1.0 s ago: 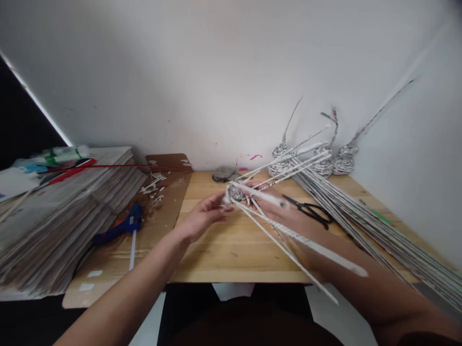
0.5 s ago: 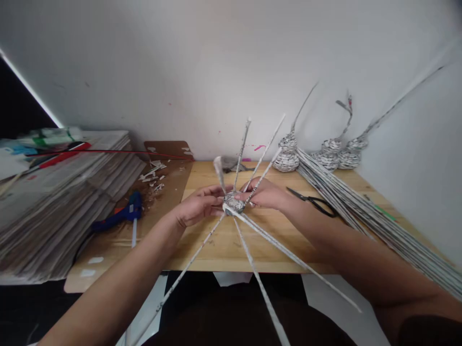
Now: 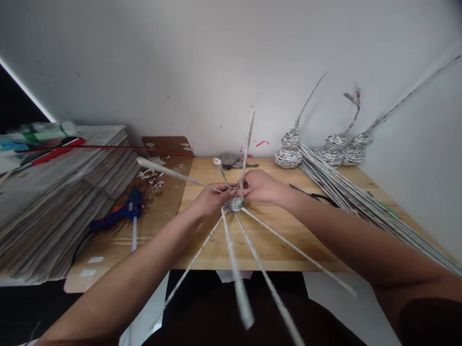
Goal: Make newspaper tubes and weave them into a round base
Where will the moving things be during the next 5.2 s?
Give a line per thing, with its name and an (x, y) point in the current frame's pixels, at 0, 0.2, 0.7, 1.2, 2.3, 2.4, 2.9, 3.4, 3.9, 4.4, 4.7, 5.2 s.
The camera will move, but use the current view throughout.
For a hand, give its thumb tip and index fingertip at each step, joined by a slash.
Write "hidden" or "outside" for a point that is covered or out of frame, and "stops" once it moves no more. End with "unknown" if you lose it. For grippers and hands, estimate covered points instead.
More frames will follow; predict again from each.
woven newspaper base with spokes: (235, 203) (229, 188) (234, 187) (236, 189) (235, 188) (237, 187) (230, 190) (232, 191) stops
long rolled newspaper tube: hidden hidden hidden hidden hidden hidden hidden hidden hidden (420, 213) outside (347, 140)
left hand: (242, 193)/(243, 188) (232, 179)/(233, 177) (239, 178)/(236, 178) (240, 181)/(235, 180) (240, 180)/(236, 178) (242, 178)/(237, 178) (233, 184)/(232, 180) (234, 185)/(232, 181) (236, 185)/(233, 181) (236, 184)/(231, 180) (240, 186)/(238, 181) (240, 185)/(238, 183)
right hand: (235, 196)/(240, 194) (244, 168)/(247, 169) (239, 178)/(237, 180) (241, 179)/(242, 181) (243, 179)/(242, 178) (243, 178)/(242, 177) (291, 193)/(289, 198) (357, 225)/(360, 227) (376, 219)/(376, 225) (434, 216)/(417, 214) (400, 164)/(397, 166) (332, 142)/(333, 141)

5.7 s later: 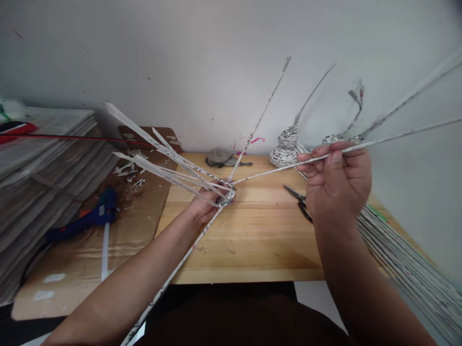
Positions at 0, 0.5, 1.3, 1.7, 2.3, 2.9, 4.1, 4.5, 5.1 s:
long rolled newspaper tube: (346, 150) (344, 153) (340, 169) (343, 218) (335, 251) (340, 181) (335, 182) (335, 183) (334, 186)
right hand: (333, 150)/(335, 148) (308, 158)/(309, 157) (276, 173)/(276, 174) (243, 187)/(244, 184) (240, 185)/(240, 187) (285, 174)/(270, 176) (282, 179)/(268, 184) (281, 181)/(267, 185) (270, 184)/(261, 185)

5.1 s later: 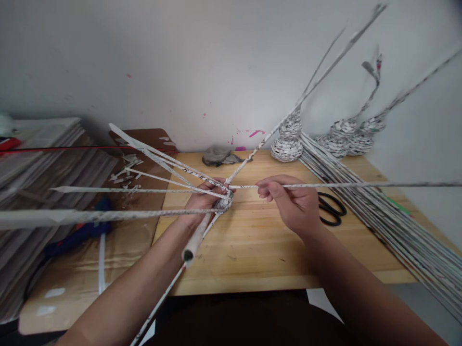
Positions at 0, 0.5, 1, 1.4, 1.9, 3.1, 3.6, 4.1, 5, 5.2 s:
long rolled newspaper tube: (346, 185) (348, 182) (349, 190) (350, 180) (352, 194) (353, 194) (357, 191) (359, 188) (354, 185) (355, 187)
right hand: (268, 185)/(259, 186) (255, 187)/(252, 186) (251, 188)/(249, 187) (252, 187)/(250, 188) (251, 190)/(249, 191) (250, 190)/(250, 192) (249, 190)/(250, 193) (249, 189)/(249, 191) (254, 188)/(253, 191) (254, 189)/(253, 191)

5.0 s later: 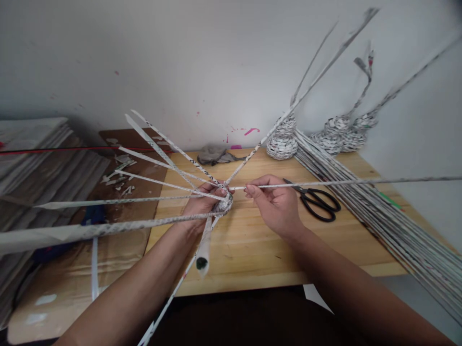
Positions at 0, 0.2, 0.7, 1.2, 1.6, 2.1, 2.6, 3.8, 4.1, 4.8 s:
woven newspaper base with spokes: (224, 202) (224, 203) (224, 202) (223, 202) (224, 203) (226, 205) (226, 205) (110, 226) (39, 243) outside
long rolled newspaper tube: (346, 182) (347, 184) (348, 189) (348, 190) (348, 190) (350, 190) (349, 195) (310, 183) (301, 192) (301, 192)
blue hot glue gun: (88, 222) (88, 222) (88, 222) (88, 222) (88, 222) (88, 222) (88, 222) (88, 222) (88, 222) (100, 199)
left hand: (232, 191)/(226, 186) (232, 191)/(226, 188) (232, 190)/(225, 187) (232, 191)/(225, 188) (232, 192)/(226, 187) (232, 194)/(226, 189) (234, 193)/(226, 189) (123, 205)/(115, 205) (51, 219)/(28, 219) outside
right hand: (249, 186)/(249, 190) (249, 187)/(248, 189) (254, 186)/(252, 188) (251, 188)/(249, 189) (249, 189)/(247, 191) (244, 191)/(244, 193) (244, 190)/(244, 192) (234, 184)/(233, 192) (174, 233)/(180, 238) (84, 228)/(68, 233)

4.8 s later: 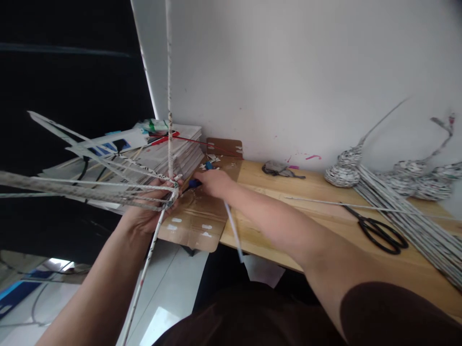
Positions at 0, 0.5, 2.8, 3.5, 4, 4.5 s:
woven newspaper base with spokes: (172, 195) (205, 222) (234, 196) (262, 194) (267, 193) (269, 194)
blue hot glue gun: (205, 175) (250, 182) hidden (330, 196) (331, 196) (333, 197)
left hand: (179, 186)/(174, 179) (215, 211)/(210, 208) (238, 186)/(232, 182) (269, 184)/(263, 180) (276, 181)/(267, 177) (277, 184)/(269, 179)
right hand: (202, 187)/(195, 186) (243, 184)/(240, 186) unknown

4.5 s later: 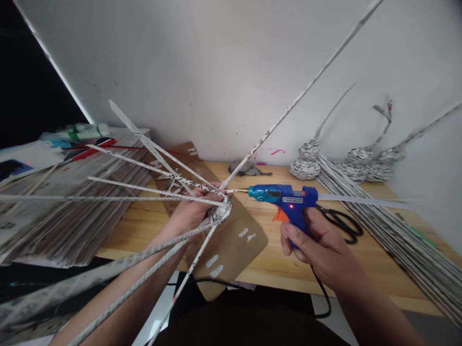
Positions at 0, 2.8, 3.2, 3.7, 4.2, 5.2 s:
woven newspaper base with spokes: (222, 209) (121, 226) (127, 219) (180, 200) (217, 210) (219, 210)
blue hot glue gun: (290, 202) (185, 239) (191, 210) (232, 193) (294, 209) (282, 206)
left hand: (228, 196)/(223, 188) (128, 214)/(118, 212) (136, 206)/(130, 202) (188, 189)/(183, 184) (226, 199)/(219, 189) (226, 199)/(221, 191)
right hand: (286, 224)/(288, 228) (181, 253)/(181, 252) (179, 218)/(180, 218) (223, 208)/(224, 206) (288, 231)/(288, 233) (278, 229)/(275, 224)

